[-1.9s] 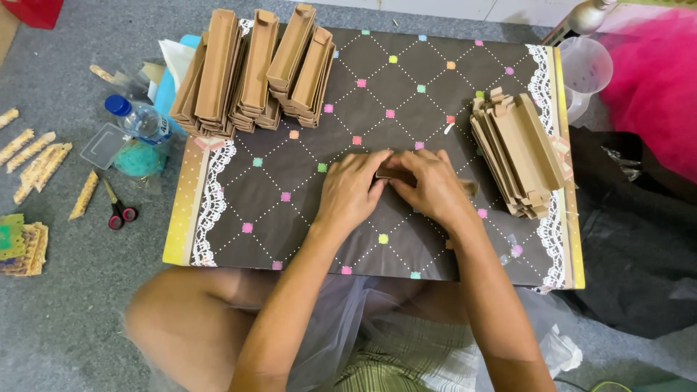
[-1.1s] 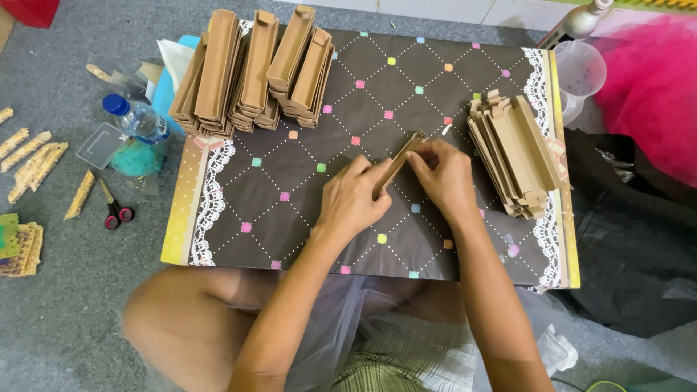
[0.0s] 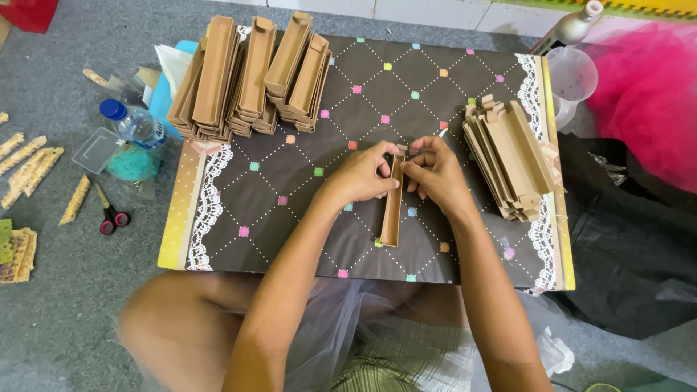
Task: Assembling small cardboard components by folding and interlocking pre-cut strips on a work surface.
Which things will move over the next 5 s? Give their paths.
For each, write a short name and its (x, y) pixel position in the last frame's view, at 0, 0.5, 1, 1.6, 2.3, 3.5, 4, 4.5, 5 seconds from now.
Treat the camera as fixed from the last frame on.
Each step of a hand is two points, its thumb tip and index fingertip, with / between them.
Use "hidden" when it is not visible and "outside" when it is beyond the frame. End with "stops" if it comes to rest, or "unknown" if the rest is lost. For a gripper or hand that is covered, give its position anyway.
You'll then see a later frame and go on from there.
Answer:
narrow brown cardboard tray: (394, 198) (393, 201) (394, 205) (409, 195) (395, 168) (394, 163) (380, 145) (388, 149) (394, 152)
left hand: (394, 187)/(396, 155) (394, 187)/(397, 154) (394, 191)/(399, 157) (383, 167)/(392, 152) (380, 176)/(378, 174) (376, 164)/(379, 163) (378, 155)/(381, 152) (383, 166)/(383, 157) (370, 160)/(380, 156)
right hand: (404, 167)/(412, 150) (410, 166)/(406, 157) (405, 165)/(404, 162) (393, 166)/(400, 153) (398, 182)/(396, 170) (406, 177)/(409, 172) (381, 196)/(388, 187) (402, 172)/(401, 160) (419, 166)/(416, 160)

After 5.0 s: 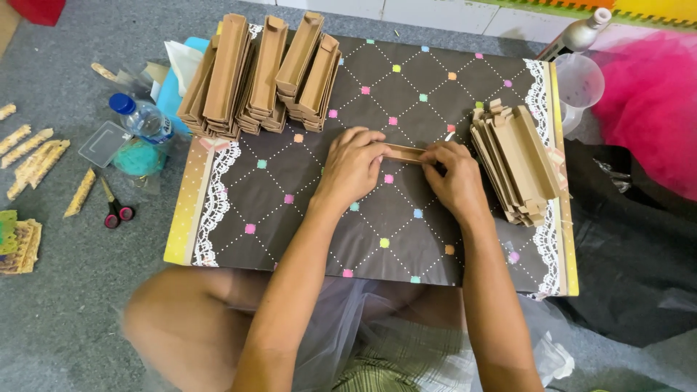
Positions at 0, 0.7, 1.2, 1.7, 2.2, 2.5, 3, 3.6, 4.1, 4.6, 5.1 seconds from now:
left hand: (377, 161)/(387, 157) (353, 156)/(365, 142) (355, 158)/(362, 151) (368, 161)/(369, 156) (384, 162)/(388, 156) (389, 158)/(388, 154) (375, 168)/(380, 162) (374, 164)/(376, 162) (379, 166)/(385, 160) (355, 156)/(360, 129) (350, 163)/(356, 152)
right hand: (425, 168)/(422, 161) (433, 164)/(430, 156) (435, 162)/(432, 158) (423, 170)/(427, 165) (402, 179)/(408, 172) (397, 176)/(395, 168) (420, 165)/(422, 158) (412, 174)/(415, 170) (416, 174)/(418, 163) (434, 166)/(433, 161) (433, 168)/(432, 163)

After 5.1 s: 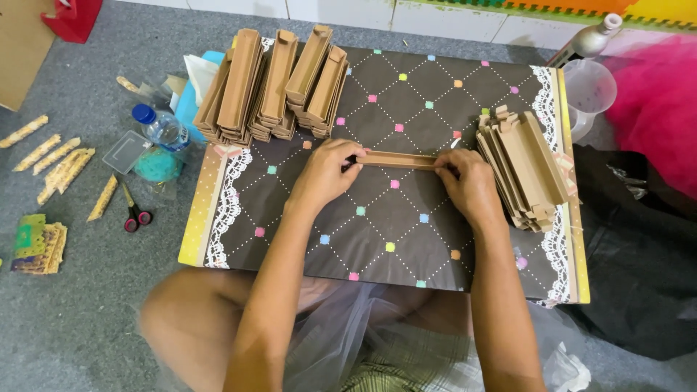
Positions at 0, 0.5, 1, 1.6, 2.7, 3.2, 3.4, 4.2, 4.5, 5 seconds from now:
narrow brown cardboard tray: (400, 160) (401, 169) (400, 175) (393, 174) (380, 172) (225, 49) (232, 55) (236, 68) stops
narrow brown cardboard tray: (533, 162) (533, 162) (533, 162) (533, 162) (533, 162) (533, 162) (533, 162) (530, 155) (530, 155) (414, 144)
left hand: (358, 168)/(363, 158) (369, 175)/(369, 173) (389, 183)/(387, 181) (375, 182)/(375, 180) (345, 192)/(350, 191) (226, 104)/(220, 89) (227, 101)/(225, 90) (333, 114)/(335, 102) (441, 182)/(451, 173) (397, 181)/(409, 156)
right hand: (439, 174)/(438, 168) (431, 178)/(432, 173) (406, 187)/(408, 180) (407, 183)/(407, 178) (404, 178)/(419, 138) (416, 166)/(429, 141) (418, 165)/(426, 149) (492, 148)/(505, 140) (513, 166)/(516, 165) (417, 165)/(414, 165)

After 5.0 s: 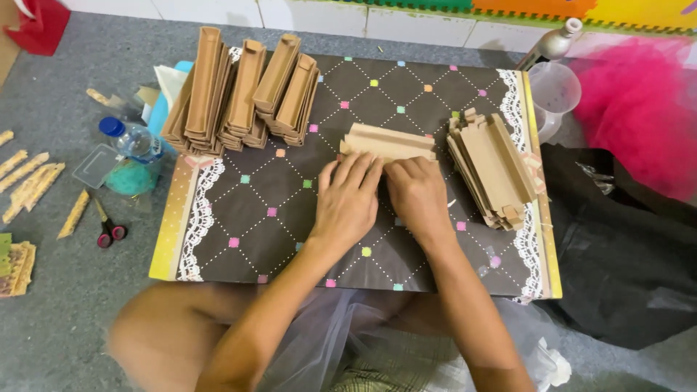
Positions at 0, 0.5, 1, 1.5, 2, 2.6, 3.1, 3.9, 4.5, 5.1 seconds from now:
narrow brown cardboard tray: (389, 150) (381, 159) (377, 161) (370, 165) (368, 168) (371, 167) (372, 169) stops
left hand: (371, 187)/(381, 162) (370, 198)/(358, 168) (372, 200)/(349, 168) (363, 201)/(346, 171) (355, 191)/(358, 183) (354, 176)/(354, 177) (351, 174)/(362, 162) (361, 188)/(354, 160) (358, 183)/(363, 174) (356, 183)/(360, 178)
right hand: (391, 171)/(388, 171) (380, 188)/(386, 179) (377, 187)/(405, 171) (384, 184)/(399, 171) (380, 193)/(380, 187) (381, 182)/(386, 176) (382, 184)/(387, 166) (372, 191)/(391, 162) (388, 179)/(389, 178) (383, 171)/(384, 163)

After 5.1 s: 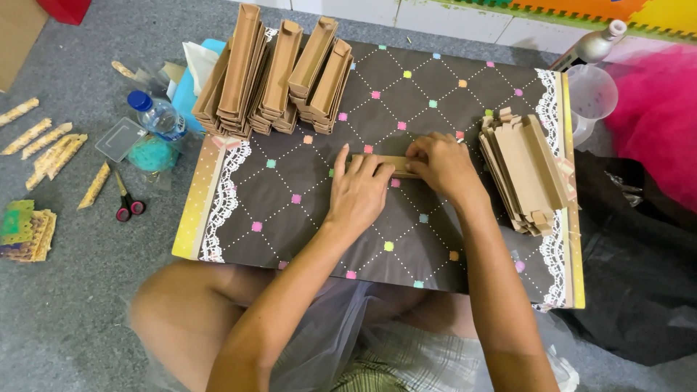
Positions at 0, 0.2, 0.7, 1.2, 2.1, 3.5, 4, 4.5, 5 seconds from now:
narrow brown cardboard tray: (400, 167) (399, 170) (396, 169) (398, 172) (395, 189) (394, 202) (398, 203) (411, 174) (401, 153)
left hand: (383, 175)/(387, 171) (386, 174)/(388, 169) (382, 168)/(389, 161) (387, 188)/(384, 179) (391, 166)/(390, 150) (392, 175)/(400, 154) (392, 172)/(401, 151) (382, 166)/(391, 139) (380, 184)/(388, 154)
right hand: (410, 166)/(411, 158) (413, 171)/(412, 165) (407, 182)/(406, 173) (405, 180)/(404, 173) (400, 162)/(403, 148) (402, 160)/(405, 157) (407, 160)/(405, 155) (395, 177)/(398, 151) (408, 158)/(413, 149)

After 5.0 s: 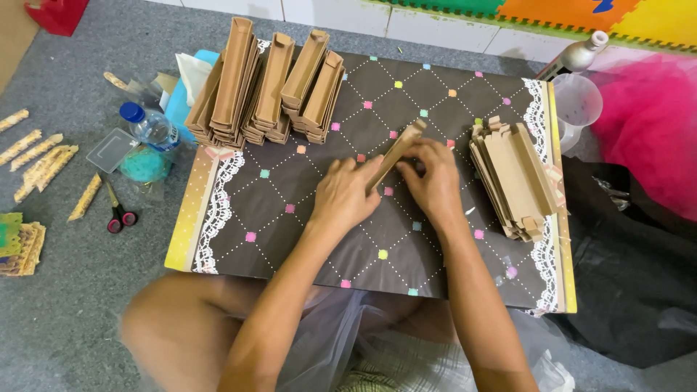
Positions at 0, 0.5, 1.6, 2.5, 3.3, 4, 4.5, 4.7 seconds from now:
narrow brown cardboard tray: (392, 160) (389, 194) (387, 205) (388, 208) (398, 179) (390, 168) stops
left hand: (372, 192)/(380, 162) (382, 206)/(384, 181) (386, 189)/(385, 162) (388, 196)/(390, 163) (376, 182)/(383, 162) (373, 177)/(374, 173) stops
right hand: (399, 165)/(404, 156) (397, 170)/(406, 155) (398, 169)/(397, 163) (396, 171)/(393, 165) (390, 187)/(389, 168) (394, 181)/(399, 175) stops

